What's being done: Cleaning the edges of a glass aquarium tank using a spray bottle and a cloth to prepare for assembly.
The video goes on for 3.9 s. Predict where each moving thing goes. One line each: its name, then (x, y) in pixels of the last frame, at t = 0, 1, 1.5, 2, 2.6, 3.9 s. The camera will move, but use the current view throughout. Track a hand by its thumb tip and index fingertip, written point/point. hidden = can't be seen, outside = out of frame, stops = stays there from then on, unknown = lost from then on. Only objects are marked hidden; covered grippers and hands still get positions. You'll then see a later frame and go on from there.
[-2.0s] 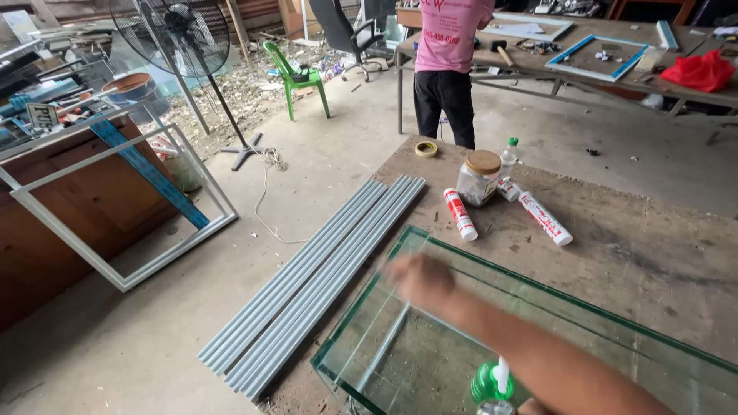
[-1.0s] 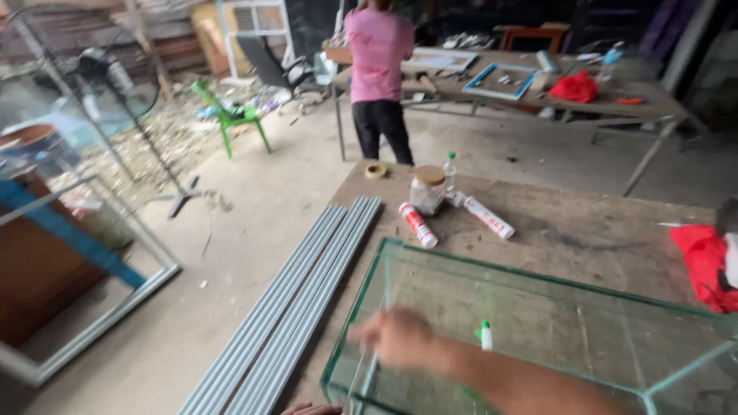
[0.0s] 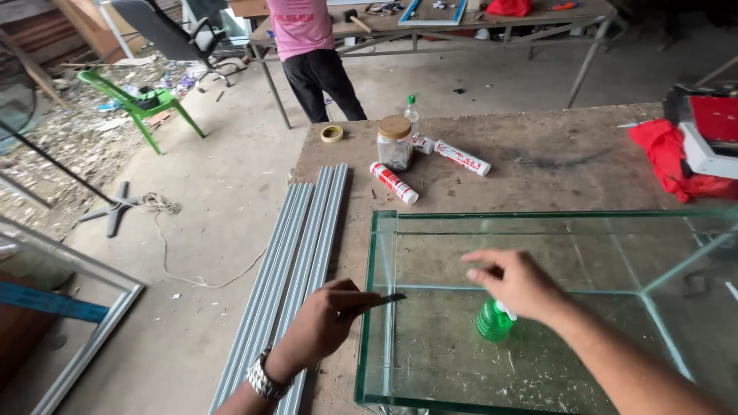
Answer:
green spray bottle: (496, 320) (496, 320) (496, 320) (496, 320) (496, 320) outside
flat metal scraper blade: (390, 299) (409, 300) (410, 252) (429, 331) (420, 335) (368, 393)
left hand: (368, 298)/(386, 288) (391, 283)/(395, 284) (390, 236)/(393, 240) (404, 309)/(411, 310) (370, 317)/(374, 326) outside/(366, 405)
right hand: (470, 268)/(463, 259) (479, 279)/(475, 281) (485, 273)/(480, 274) (487, 283)/(481, 279) (496, 273)/(492, 272) outside

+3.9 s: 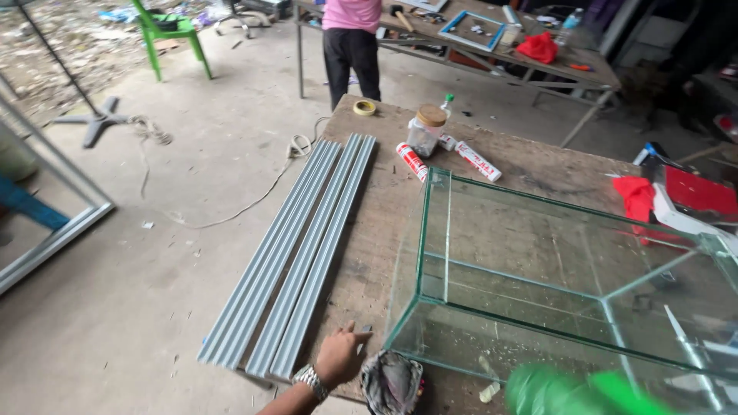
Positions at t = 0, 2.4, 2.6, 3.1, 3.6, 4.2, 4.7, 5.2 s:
green spray bottle: (563, 394) (361, 236) (351, 240) (350, 255) (346, 261) stops
flat metal scraper blade: (364, 335) (360, 352) (360, 352) (360, 352) (360, 352) hidden hidden hidden
left hand: (365, 355)/(377, 335) (370, 234)/(372, 223) (368, 233)/(359, 203) (359, 257)/(342, 228) (345, 358)/(354, 350) (350, 358)/(364, 334) (342, 373)/(355, 364) (325, 401)/(331, 387)

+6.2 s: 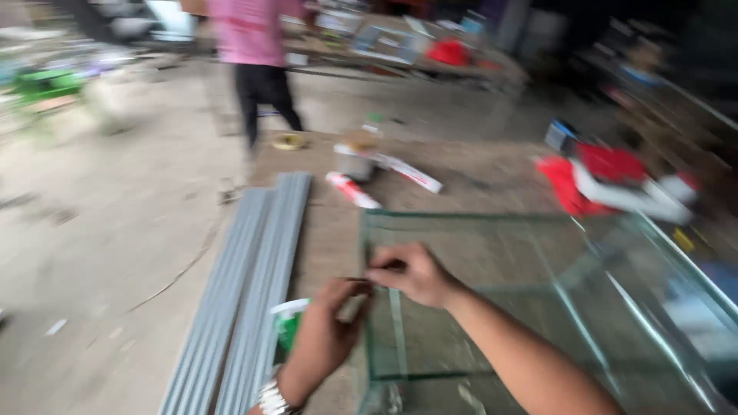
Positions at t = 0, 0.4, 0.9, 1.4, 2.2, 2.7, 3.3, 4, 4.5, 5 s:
flat metal scraper blade: hidden (328, 310) (350, 384) (361, 381) (355, 356) (382, 360) (385, 295) (367, 230) (355, 287) (350, 301)
left hand: (372, 304)/(370, 296) (337, 318)/(327, 299) (346, 394)/(342, 385) (354, 385)/(353, 384) (359, 364)/(360, 360) (367, 367)/(369, 363) (363, 311)/(363, 305) (359, 240)/(363, 240) (352, 289)/(354, 289) (350, 303)/(352, 302)
right hand: (370, 275)/(372, 277) (384, 248)/(385, 253) (397, 256)/(395, 252) (417, 247)/(415, 241) (417, 243)/(415, 238) (412, 246)/(411, 242) (424, 241)/(423, 239) (421, 246)/(419, 243) (412, 248)/(408, 245) (407, 243)/(405, 249)

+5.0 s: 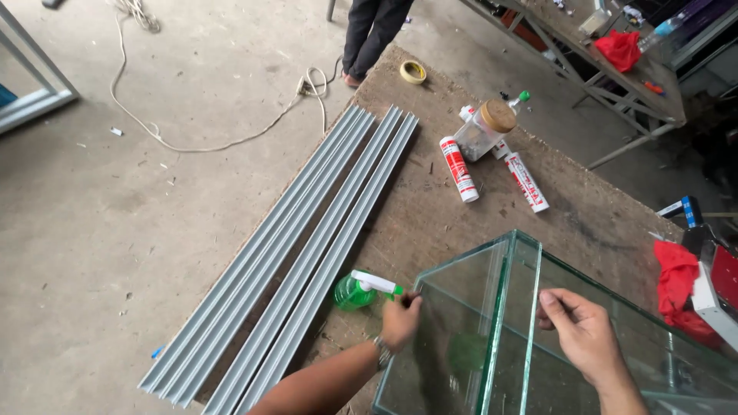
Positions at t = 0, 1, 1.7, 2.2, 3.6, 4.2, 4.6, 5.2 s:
green spray bottle: (357, 290) (357, 290) (357, 290) (357, 290) (422, 236) (390, 300) (394, 279) (347, 407)
flat metal scraper blade: (416, 290) (436, 334) (446, 348) (521, 322) (586, 283) stops
left hand: (419, 295)/(420, 294) (435, 345)/(435, 347) (444, 364)/(442, 365) (513, 327)/(505, 317) (406, 261)/(422, 248) (411, 289)/(436, 268) (408, 278)/(412, 284) (375, 406)/(378, 413)
right hand: (547, 297)/(535, 298) (551, 300)/(539, 297) (550, 301)/(545, 293) (561, 344)/(558, 308) (580, 300)/(577, 304) (581, 301)/(584, 301) (576, 301)/(581, 297) (581, 300)/(588, 298)

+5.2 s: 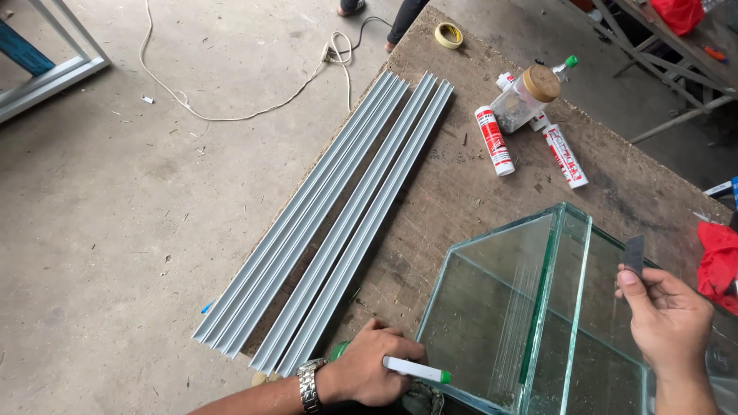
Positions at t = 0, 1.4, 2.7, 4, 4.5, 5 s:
green spray bottle: (386, 367) (435, 232) (427, 210) stops
flat metal scraper blade: (633, 257) (654, 250) (456, 260) (528, 233) (524, 225) (532, 222)
left hand: (412, 367)/(414, 374) (456, 219)/(454, 218) (454, 264)/(448, 271) (507, 246)/(509, 244) (526, 234)/(523, 232) (531, 232)/(529, 230)
right hand: (624, 276)/(632, 274) (644, 270)/(645, 270) (610, 269)/(607, 264) (638, 254)/(622, 274) (625, 259)/(613, 279) (623, 261)/(610, 284)

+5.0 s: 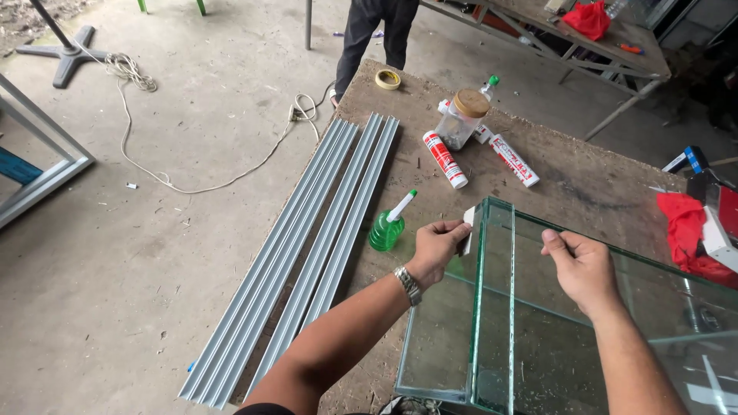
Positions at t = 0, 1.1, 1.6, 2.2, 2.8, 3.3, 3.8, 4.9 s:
flat metal scraper blade: (468, 219) (448, 266) (433, 270) (463, 317) (467, 324) (461, 352) (454, 381) (441, 345)
left hand: (470, 228)/(468, 227) (446, 274)/(447, 276) (441, 274)/(441, 272) (455, 302)/(450, 307) (459, 316)/(451, 321) (453, 339)/(447, 341) (448, 357)/(444, 355) (430, 334)/(428, 333)
right hand: (547, 234)/(545, 258) (530, 242)/(528, 257) (530, 245)/(528, 258) (528, 245)/(527, 256) (528, 244)/(534, 261) (536, 233)/(534, 245) (543, 229)/(539, 243) (534, 233)/(535, 243)

